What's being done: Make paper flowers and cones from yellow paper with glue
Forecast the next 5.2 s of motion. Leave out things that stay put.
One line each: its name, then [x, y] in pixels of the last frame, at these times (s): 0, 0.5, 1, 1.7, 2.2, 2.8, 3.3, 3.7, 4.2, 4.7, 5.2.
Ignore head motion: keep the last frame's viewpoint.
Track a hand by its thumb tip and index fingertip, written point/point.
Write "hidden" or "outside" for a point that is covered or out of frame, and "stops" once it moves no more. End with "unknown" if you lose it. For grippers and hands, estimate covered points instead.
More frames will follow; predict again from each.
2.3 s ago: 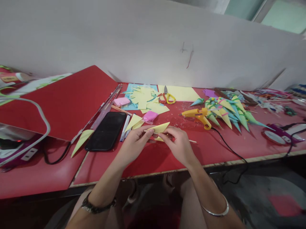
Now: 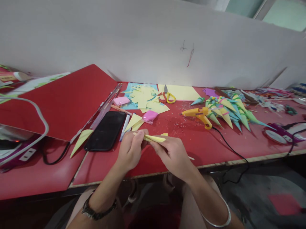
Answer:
yellow paper petal stack: [154, 139] [152, 138] [161, 136] [156, 141] [155, 140] [156, 142] [152, 137] [155, 140] [154, 138] [153, 137] [155, 136]
thin wooden stick: [167, 146] [174, 144] [172, 145] [170, 146] [169, 144] [176, 144] [182, 143] [170, 145] [175, 143] [177, 143] [177, 141]
left hand: [144, 130]/[142, 147] [147, 126]/[143, 145] [152, 133]/[152, 137] [147, 133]/[144, 145] [146, 133]/[141, 153] [149, 137]/[148, 151] [148, 129]/[140, 150] [150, 135]/[150, 144] [149, 130]/[143, 151] [149, 130]/[144, 150] [150, 130]/[146, 146]
right hand: [151, 142]/[144, 145] [157, 139]/[150, 134] [158, 141]/[148, 140] [156, 144]/[149, 147] [154, 144]/[148, 142] [155, 144]/[151, 151] [158, 140]/[154, 135] [155, 142]/[154, 150] [157, 141]/[153, 141] [156, 140]/[155, 136] [157, 138]/[157, 139]

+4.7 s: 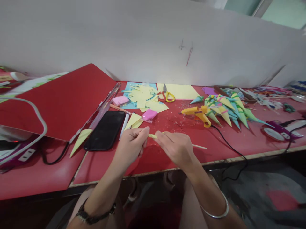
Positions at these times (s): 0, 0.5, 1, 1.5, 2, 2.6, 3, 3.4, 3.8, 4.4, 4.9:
yellow paper petal stack: [153, 136] [155, 134] [149, 127] [156, 130] [156, 133] [156, 128] [155, 127] [154, 128] [155, 129] [159, 132] [159, 132]
thin wooden stick: [176, 141] [176, 139] [181, 131] [181, 140] stops
left hand: [148, 129]/[143, 149] [149, 129]/[145, 145] [144, 129]/[140, 136] [144, 131]/[150, 128] [145, 131]/[153, 127] [155, 135]/[155, 134] [151, 132]/[154, 132] [151, 133]/[154, 134] [151, 134]/[154, 134] [147, 133]/[151, 134] [156, 138]/[156, 134]
right hand: [156, 139]/[154, 135] [156, 136]/[156, 138] [168, 130]/[167, 124] [170, 125]/[165, 121] [159, 134]/[155, 129] [158, 134]/[157, 125] [158, 133]/[156, 124] [158, 136]/[155, 124] [161, 134]/[155, 125] [168, 130]/[164, 132] [165, 131]/[164, 135]

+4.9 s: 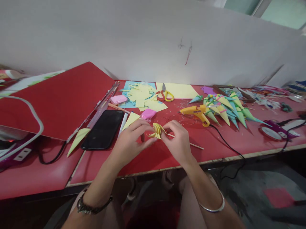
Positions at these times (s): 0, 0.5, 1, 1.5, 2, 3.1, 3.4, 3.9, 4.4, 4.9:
yellow paper petal stack: [157, 131] [150, 133] [152, 144] [150, 145] stops
yellow paper petal stack: [157, 136] [157, 136] [157, 136] [161, 133] [148, 129] [149, 128] [151, 127] stops
left hand: [154, 137]/[154, 134] [144, 131]/[145, 133] [148, 141]/[148, 144] [139, 131]/[143, 129] [152, 127]/[154, 123] [148, 130]/[143, 109] [149, 130]/[145, 111] [148, 131]/[149, 131] [150, 131]/[151, 139] [153, 133]/[152, 136]
right hand: [163, 131]/[162, 135] [167, 129]/[165, 135] [162, 132]/[161, 131] [166, 129]/[163, 131] [157, 134]/[151, 133] [152, 136]/[151, 126] [154, 134]/[152, 124] [154, 134]/[151, 123] [151, 139]/[149, 126] [159, 132]/[152, 129]

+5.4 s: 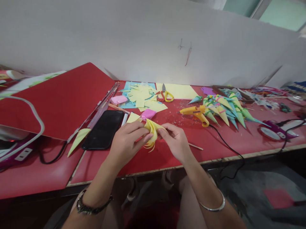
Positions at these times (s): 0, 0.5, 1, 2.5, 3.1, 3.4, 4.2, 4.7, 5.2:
yellow paper petal stack: [150, 146] [150, 146] [150, 146] [153, 136] [157, 137] [156, 135] [155, 129] [156, 127] [157, 126]
yellow paper petal stack: [153, 128] [154, 129] [160, 132] [174, 125] stops
left hand: [151, 134]/[149, 135] [150, 136]/[151, 136] [144, 133]/[148, 127] [146, 134]/[150, 127] [150, 134]/[155, 122] [151, 132]/[154, 122] [152, 134]/[153, 130] [151, 133]/[153, 130] [151, 133]/[152, 132]
right hand: [158, 129]/[156, 133] [160, 132]/[156, 127] [165, 130]/[160, 130] [181, 124]/[177, 123] [159, 134]/[155, 128] [161, 134]/[156, 131] [158, 132]/[156, 128] [158, 132]/[154, 126] [157, 132]/[154, 127]

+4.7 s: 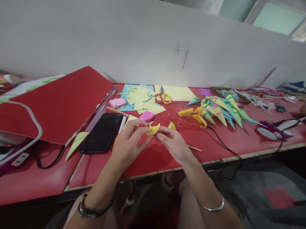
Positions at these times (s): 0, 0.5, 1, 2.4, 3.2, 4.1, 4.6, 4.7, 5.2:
yellow paper petal stack: [153, 130] [155, 129] [145, 123] [138, 124] [139, 125] [139, 126] [139, 124] stops
yellow hot glue gun: [194, 114] [194, 114] [194, 113] [171, 121] [170, 122] [173, 119] [173, 118] [174, 118] [197, 113]
left hand: [150, 135]/[151, 133] [150, 136]/[150, 135] [140, 131]/[143, 133] [130, 128]/[132, 132] stops
right hand: [156, 134]/[152, 128] [155, 134]/[152, 129] [200, 120]/[199, 120] [167, 132]/[173, 123] [171, 131]/[174, 126] [174, 129]/[177, 124] [175, 127]/[178, 123] [176, 127]/[178, 122] [195, 122]/[197, 117]

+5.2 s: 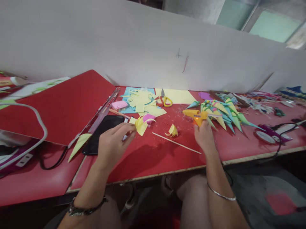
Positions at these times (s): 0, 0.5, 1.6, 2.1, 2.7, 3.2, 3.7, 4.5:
yellow paper petal stack: [172, 131] [172, 131] [172, 131] [172, 131] [172, 131] [174, 124] [156, 137] [145, 155]
right hand: [196, 125]/[198, 120] [203, 120]/[211, 115] unknown

